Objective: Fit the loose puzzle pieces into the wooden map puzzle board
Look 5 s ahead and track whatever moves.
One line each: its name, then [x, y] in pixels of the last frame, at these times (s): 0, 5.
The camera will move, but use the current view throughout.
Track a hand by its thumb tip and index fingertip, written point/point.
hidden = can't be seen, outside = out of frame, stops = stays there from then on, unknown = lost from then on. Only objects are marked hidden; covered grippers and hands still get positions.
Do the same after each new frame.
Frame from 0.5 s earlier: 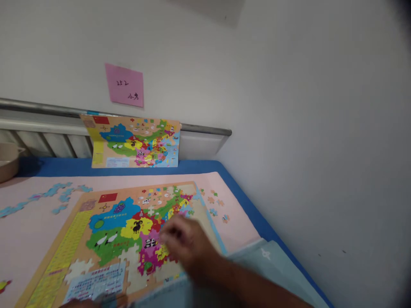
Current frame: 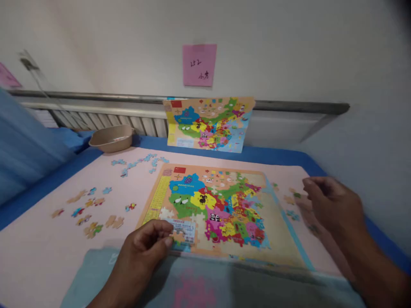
green and tan puzzle piece: [96, 228] [81, 226]
left hand: [173, 234]/[172, 231] [82, 230]/[93, 222]

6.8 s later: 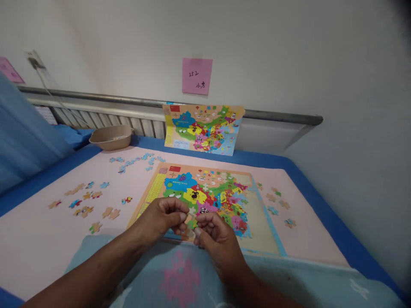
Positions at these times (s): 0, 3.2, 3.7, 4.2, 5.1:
left hand: [189, 215]/[187, 212] [193, 214]/[188, 216] [191, 214]/[189, 218] [194, 213]/[192, 216] [195, 211]/[194, 209]

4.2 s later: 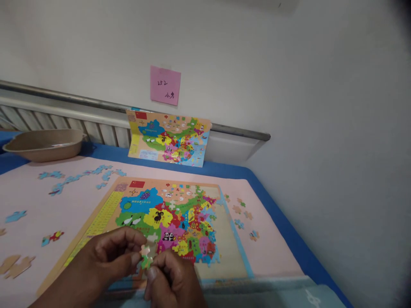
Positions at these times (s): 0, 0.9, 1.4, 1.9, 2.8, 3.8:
green and tan puzzle piece: [146, 258] [147, 257] [149, 251] [150, 250] [154, 245] [168, 235]
left hand: [145, 248]/[144, 250] [147, 245]/[149, 239] [148, 247]/[150, 240] [147, 245]/[151, 237] [153, 238]/[151, 238] [159, 226]/[163, 232]
right hand: [146, 268]/[149, 283] [145, 261]/[150, 272] unknown

